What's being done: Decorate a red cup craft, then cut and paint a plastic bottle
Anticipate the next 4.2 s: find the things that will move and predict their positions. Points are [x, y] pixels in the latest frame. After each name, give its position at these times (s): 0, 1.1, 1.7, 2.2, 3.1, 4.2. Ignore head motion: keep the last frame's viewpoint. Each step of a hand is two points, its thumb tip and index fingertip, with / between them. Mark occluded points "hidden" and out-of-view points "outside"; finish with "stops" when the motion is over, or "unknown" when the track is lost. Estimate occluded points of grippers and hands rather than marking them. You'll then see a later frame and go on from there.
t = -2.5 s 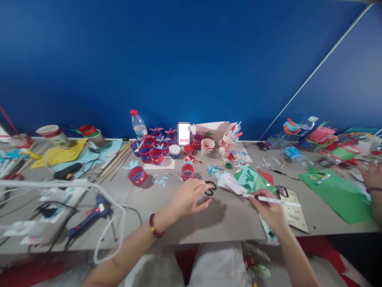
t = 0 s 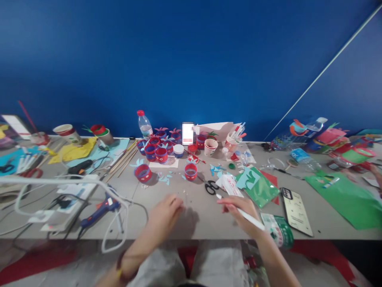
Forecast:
white marker pen: [245, 215] [201, 186] [214, 178] [213, 180] stops
left hand: [177, 216]/[179, 218] [192, 184]/[188, 162] [189, 172]/[185, 163] [193, 176]/[187, 164] stops
right hand: [230, 206]/[223, 204] [196, 180]/[192, 172] [208, 175]/[205, 169] [203, 177]/[204, 176] stops

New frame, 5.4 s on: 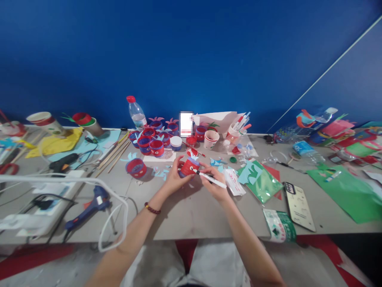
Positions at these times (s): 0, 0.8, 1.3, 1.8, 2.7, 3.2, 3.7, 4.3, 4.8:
white marker pen: [212, 179] [212, 178] [213, 179] [210, 180] [211, 179] [211, 180] [211, 180] [210, 170] [210, 170]
right hand: [201, 177]/[201, 173] [201, 176]/[200, 172] [203, 174]/[203, 171] [199, 176]/[199, 171] [201, 174]/[202, 171] [201, 175]/[201, 172] [201, 176]/[201, 173] [212, 166]/[208, 169] [209, 167]/[204, 168]

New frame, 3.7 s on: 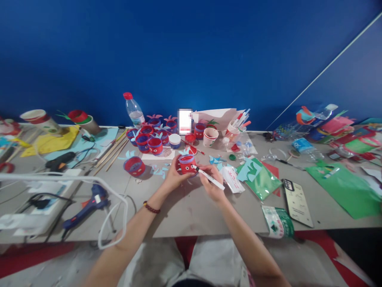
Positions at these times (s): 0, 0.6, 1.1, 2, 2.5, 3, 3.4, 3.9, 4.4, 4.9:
white marker pen: [210, 178] [209, 168] [209, 168] [208, 179] [206, 178] [208, 178] [206, 177] [213, 176] [211, 178] [211, 178]
left hand: [194, 174]/[182, 155] [194, 172]/[187, 160] [193, 168]/[192, 162] [194, 170]/[187, 159] [193, 169]/[186, 159] [192, 169]/[186, 159] [192, 170]/[185, 158] [187, 165]/[189, 160] stops
right hand: [200, 173]/[200, 170] [211, 164]/[207, 166] [208, 165]/[203, 166] [199, 173]/[200, 171] [197, 175]/[198, 171] [199, 173]/[199, 169] [197, 175]/[198, 170] [203, 172]/[202, 169] [200, 175]/[200, 171] [199, 175]/[199, 171]

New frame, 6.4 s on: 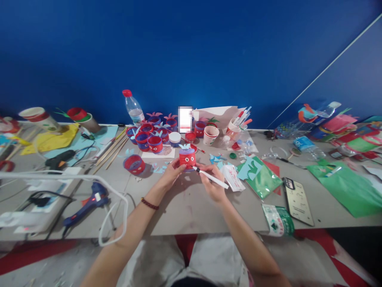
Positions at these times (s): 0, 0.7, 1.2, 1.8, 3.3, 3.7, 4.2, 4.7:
white marker pen: [213, 178] [214, 176] [220, 169] [219, 173] [177, 153] [177, 156] [172, 156] [149, 167]
red cup craft with eyes and blue leaves: [187, 159] [188, 159] [189, 160] [194, 164] [169, 146] stops
left hand: [188, 164]/[188, 159] [187, 164]/[188, 159] [189, 165]/[188, 158] [190, 167]/[191, 162] [188, 180]/[188, 180] [189, 179]/[188, 178] [196, 191]/[198, 190] [208, 212]/[206, 204]
right hand: [201, 174]/[201, 171] [202, 172]/[202, 170] [216, 162]/[211, 159] [207, 165]/[208, 159] [172, 148]/[166, 145] [173, 153]/[165, 149] [165, 150]/[157, 146] [144, 164]/[135, 163]

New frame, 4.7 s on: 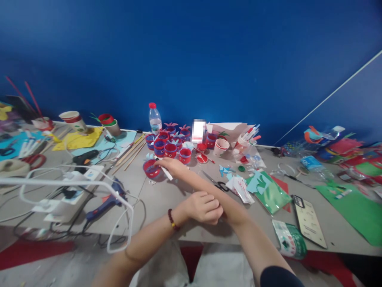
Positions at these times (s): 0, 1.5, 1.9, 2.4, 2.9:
white marker pen: [165, 171] [238, 175] [237, 175] [233, 168] [232, 179]
red cup craft with eyes and blue leaves: [152, 168] [211, 169] [211, 171] [208, 168] [206, 170]
left hand: [222, 219]/[219, 211] [206, 175]/[200, 163] [213, 183]/[208, 167] [207, 175]/[205, 167] [209, 175]/[205, 166]
right hand: [161, 168]/[153, 166] [223, 170]/[227, 166] [222, 170]/[226, 166] [240, 167]/[229, 162] [223, 173]/[223, 171]

